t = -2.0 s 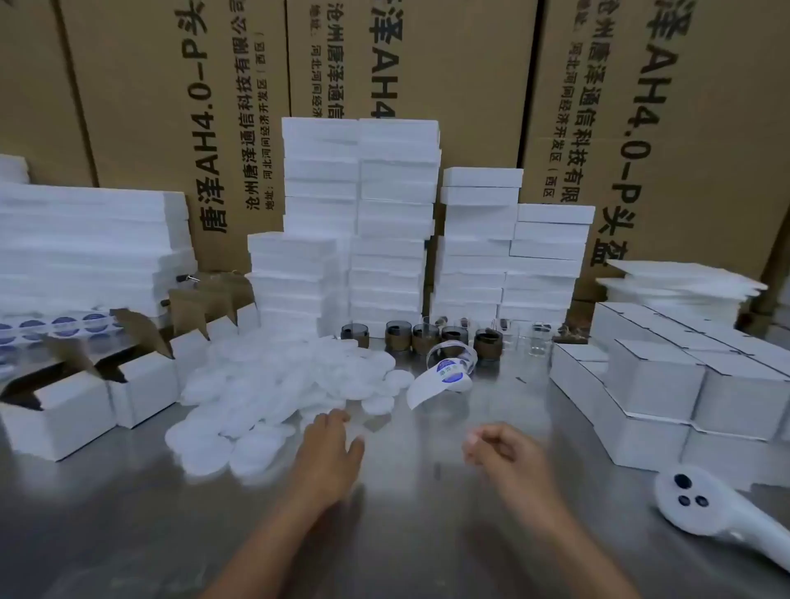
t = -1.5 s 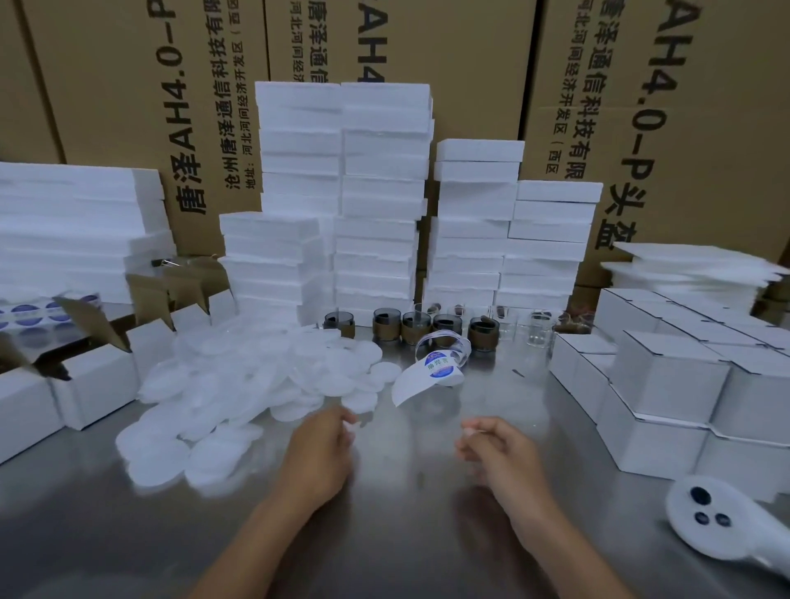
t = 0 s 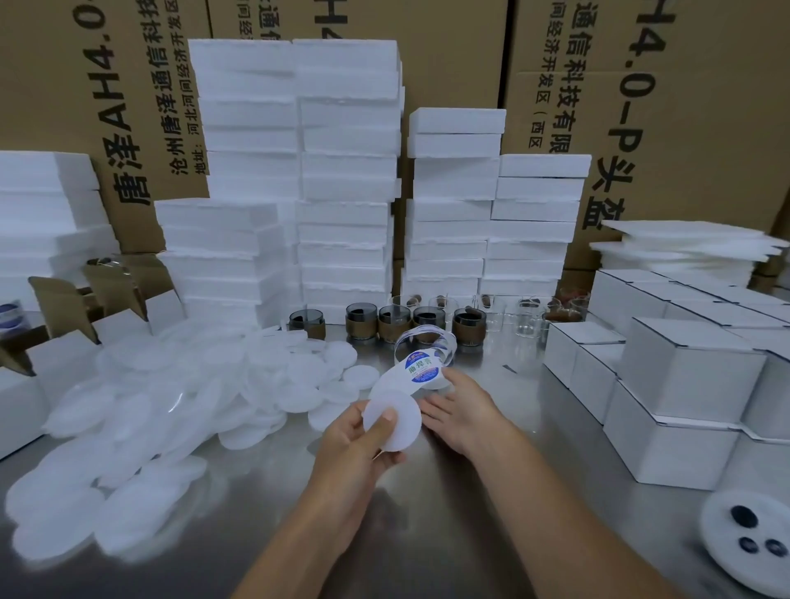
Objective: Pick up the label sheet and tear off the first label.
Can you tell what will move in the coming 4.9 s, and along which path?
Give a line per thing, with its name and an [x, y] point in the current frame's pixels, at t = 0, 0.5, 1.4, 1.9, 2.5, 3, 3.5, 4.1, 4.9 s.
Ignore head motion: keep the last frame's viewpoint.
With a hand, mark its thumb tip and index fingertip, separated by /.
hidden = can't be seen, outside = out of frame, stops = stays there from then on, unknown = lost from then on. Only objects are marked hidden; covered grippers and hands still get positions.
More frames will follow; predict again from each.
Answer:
strip of blue round labels: [421, 363] [430, 368] [465, 409] [459, 409] [470, 414] [477, 408] [471, 414] [463, 424] [459, 457]
white round cap: [393, 420] [389, 415] [433, 412] [437, 396] [456, 379] [433, 407] [422, 444] [436, 446] [446, 451]
blue round label: hidden hidden hidden hidden hidden [466, 446] [463, 444] [468, 457] [474, 474]
left hand: [393, 411]/[398, 404] [383, 398]/[393, 392] [438, 400]/[450, 398] [443, 383]/[452, 384] [449, 361]/[464, 366] [426, 384]/[441, 381] [428, 420]/[438, 418] [438, 422]/[453, 418] [448, 427]/[465, 426]
right hand: [431, 370]/[422, 381] [450, 383]/[469, 364] [501, 431]/[457, 408] [498, 386]/[468, 408] [443, 459]/[444, 448] [485, 413]/[471, 424] [468, 422]/[500, 372] [466, 431]/[461, 414] [457, 451]/[465, 446]

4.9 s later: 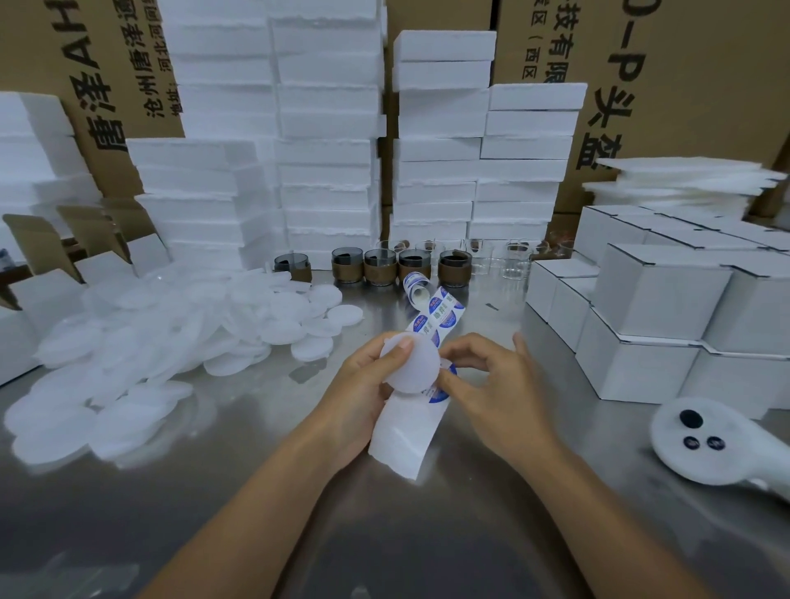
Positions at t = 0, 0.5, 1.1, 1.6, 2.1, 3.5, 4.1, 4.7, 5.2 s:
strip of blue round labels: [426, 371] [433, 368] [427, 355] [424, 388] [425, 393] [433, 394] [430, 398] [441, 407] [431, 402]
white round cap: [411, 363] [421, 364] [405, 357] [408, 353] [421, 358] [429, 360] [430, 361] [426, 375] [424, 358]
blue round label: [439, 387] hidden hidden [456, 327] [427, 346] [429, 358] [430, 360] [426, 375] [424, 358]
left hand: [415, 343]/[433, 344] [418, 336]/[445, 342] [397, 335]/[425, 343] [397, 332]/[422, 341] [404, 336]/[438, 341] [405, 342]/[437, 346] [422, 347]/[444, 355] [427, 345]/[447, 359] [433, 352]/[442, 361]
right hand: [427, 369]/[432, 361] [435, 382]/[437, 374] [404, 410]/[427, 410] [495, 306]/[477, 337] [429, 346]/[441, 345] [429, 350]/[447, 352] [443, 340]/[445, 355] [437, 338]/[439, 359] [434, 344]/[447, 347]

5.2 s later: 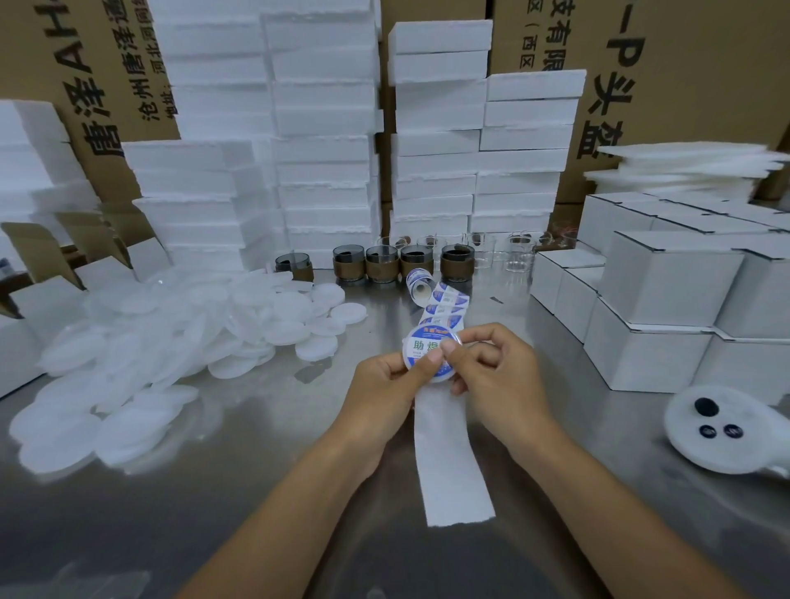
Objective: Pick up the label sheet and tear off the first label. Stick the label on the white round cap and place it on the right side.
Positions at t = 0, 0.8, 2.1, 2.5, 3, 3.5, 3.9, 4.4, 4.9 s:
white round cap: [431, 353] [425, 348] [515, 336] [524, 337] stops
white round cap: [316, 347] [316, 347] [316, 347] [319, 346] [346, 359] [388, 337] [444, 356] [404, 360] [381, 374]
blue round label: [431, 353] [425, 348] [517, 336] stops
blue round label: hidden hidden [438, 401] [438, 401] [438, 401] [438, 401] [438, 401] [438, 401] [445, 376]
blue round label: hidden hidden [445, 369] [445, 369] [445, 369] [445, 369] [445, 369] [445, 369] [452, 331]
left hand: [439, 347]/[449, 356] [408, 334]/[435, 353] [388, 356]/[393, 346] [330, 356]/[322, 338] [345, 360]/[334, 352] [402, 348]/[374, 298] [450, 347]/[421, 306] [402, 341]/[417, 330] [379, 353]/[388, 337]
right hand: [441, 338]/[453, 341] [440, 346]/[443, 332] [508, 338]/[501, 327] [485, 353]/[474, 346] [484, 354]/[473, 348] [477, 335]/[472, 335] [453, 343]/[452, 342] [440, 375]/[474, 395] [445, 364]/[466, 368]

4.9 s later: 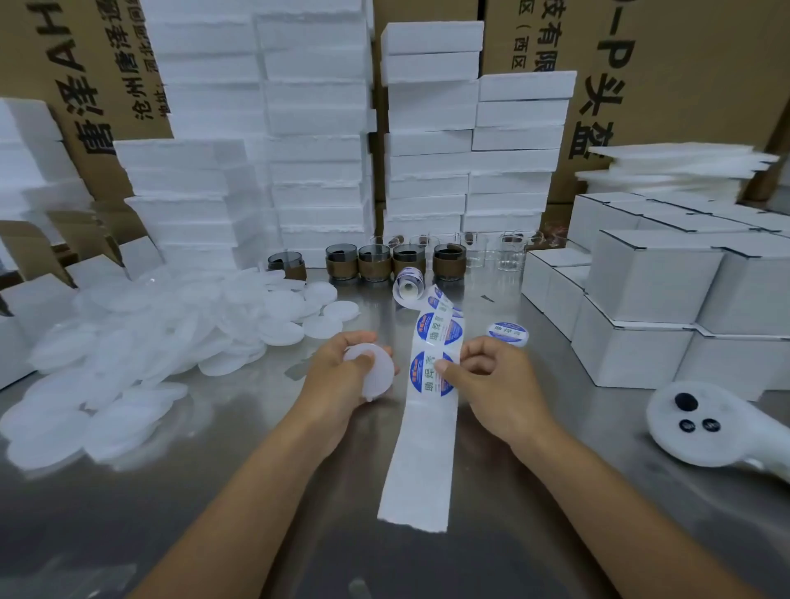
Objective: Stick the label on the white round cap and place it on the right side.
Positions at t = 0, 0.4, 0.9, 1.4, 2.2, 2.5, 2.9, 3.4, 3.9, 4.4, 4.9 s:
strip of blue round labels: [430, 389] [421, 394] [426, 392] [428, 389] [396, 393] stops
white round cap: [369, 371] [387, 391] [393, 392] [389, 386] [381, 347] [411, 365] [414, 362] [419, 364] [423, 367] [419, 363] [419, 362]
blue round label: [432, 373] [424, 372] [431, 367] [427, 373] [434, 324] [413, 353] [414, 361] [419, 364] [423, 367] [419, 363] [419, 362]
blue round label: [439, 329] [432, 328] [425, 326] [425, 328] [409, 370] stops
left hand: [368, 350]/[377, 334] [417, 350]/[423, 351] [423, 346]/[435, 351] [415, 343]/[420, 356] [352, 295]/[393, 307] [367, 303]/[430, 325] [370, 303]/[431, 325] [372, 306]/[435, 325] [414, 375]/[446, 330] [432, 360]/[444, 325] [422, 336]/[436, 322]
right hand: [432, 360]/[453, 365] [425, 363]/[458, 314] [436, 364]/[434, 340] [438, 368]/[430, 363] [454, 325]/[450, 324] [418, 347]/[432, 343] [417, 350]/[431, 349] [419, 352]/[436, 352] [425, 356]/[438, 356] [427, 354]/[439, 353] [426, 340]/[420, 356]

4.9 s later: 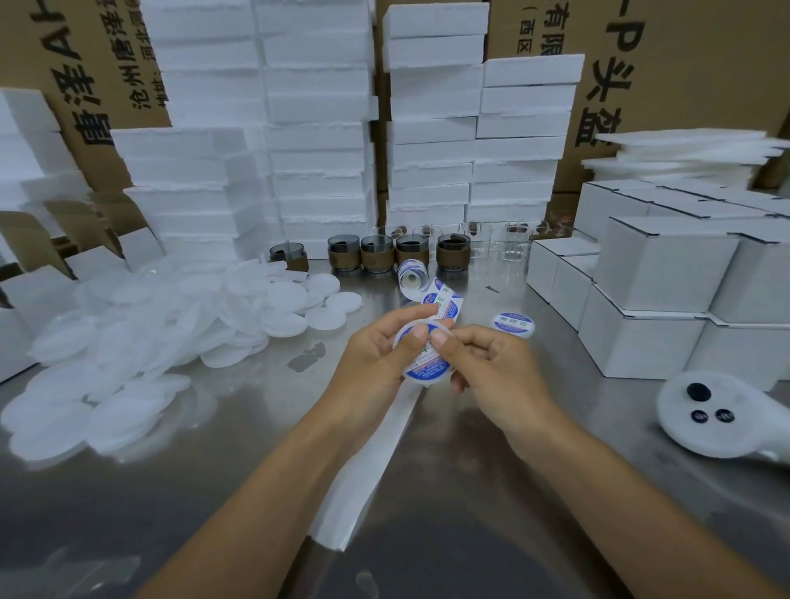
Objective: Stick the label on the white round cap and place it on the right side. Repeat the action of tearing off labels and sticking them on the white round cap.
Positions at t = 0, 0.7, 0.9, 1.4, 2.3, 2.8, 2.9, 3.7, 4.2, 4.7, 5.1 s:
strip of blue round labels: [401, 408] [401, 408] [401, 408] [401, 408] [401, 408] [401, 408] [401, 408] [401, 408] [401, 408] [396, 377] [410, 379]
white round cap: [425, 352] [422, 340] [427, 339] [429, 339] [549, 336] [541, 343] stops
white round cap: [285, 324] [285, 324] [285, 324] [285, 324] [285, 324] [285, 322] [288, 323] [374, 309] [412, 328] [368, 330] [360, 334]
blue round label: [425, 352] [422, 340] [427, 339] [429, 339] [549, 333] [541, 340] stops
left hand: [428, 326]/[441, 311] [431, 338]/[430, 324] [410, 324]/[424, 334] [426, 343]/[416, 330] [354, 335]/[364, 327] [284, 317]/[286, 301] [280, 325]/[287, 306] [355, 306]/[367, 311] [419, 317]/[427, 313] [373, 320]/[373, 299] [364, 322]/[369, 303]
right hand: [432, 329]/[426, 346] [438, 331]/[435, 327] [432, 338]/[436, 323] [448, 332]/[438, 314] [545, 332]/[570, 327] [478, 351]/[470, 351] [469, 356]/[462, 357] [446, 343]/[439, 339] [426, 336]/[423, 330] [409, 362]/[453, 371] [416, 371]/[428, 362]

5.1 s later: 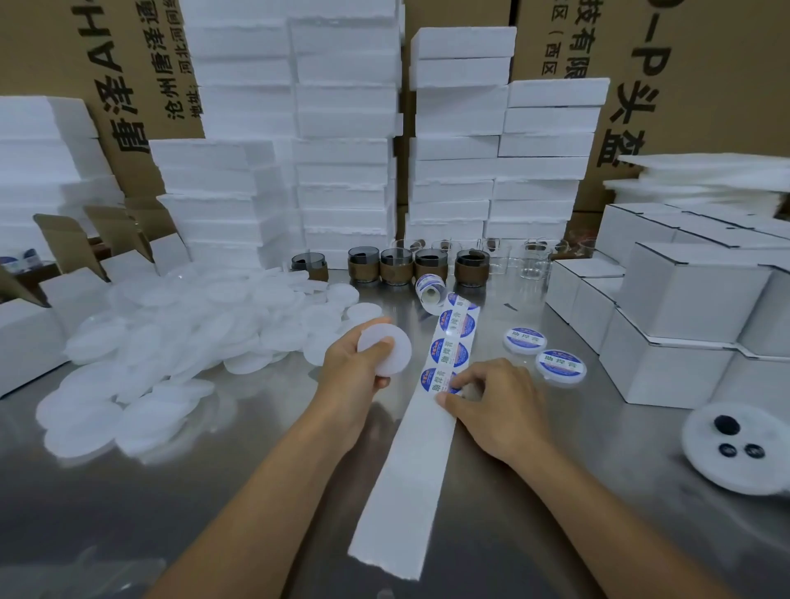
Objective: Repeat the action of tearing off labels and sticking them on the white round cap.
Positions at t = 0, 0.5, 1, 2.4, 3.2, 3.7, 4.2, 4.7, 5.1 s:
strip of blue round labels: [434, 398] [437, 397] [436, 397] [427, 408] [417, 439] stops
white round cap: [384, 350] [381, 354] [403, 387] [395, 370] [413, 359] [431, 368] [436, 368] [440, 371] [444, 378]
blue round label: [441, 380] [443, 376] [437, 353] [437, 380] [432, 346] [431, 366] [436, 367] [440, 370] [444, 378]
left hand: [386, 337]/[392, 317] [381, 342]/[386, 320] [425, 331]/[441, 346] [424, 346]/[426, 351] [389, 305]/[440, 323] [401, 311]/[451, 331] [435, 373]/[462, 331] [449, 358]/[467, 333] [448, 346]/[473, 339]
right hand: [435, 388]/[447, 378] [442, 383]/[451, 351] [437, 367]/[447, 332] [445, 378]/[444, 376] [454, 346]/[439, 344] [436, 358]/[446, 359] [443, 354]/[457, 364] [448, 358]/[458, 365] [456, 348]/[476, 372]

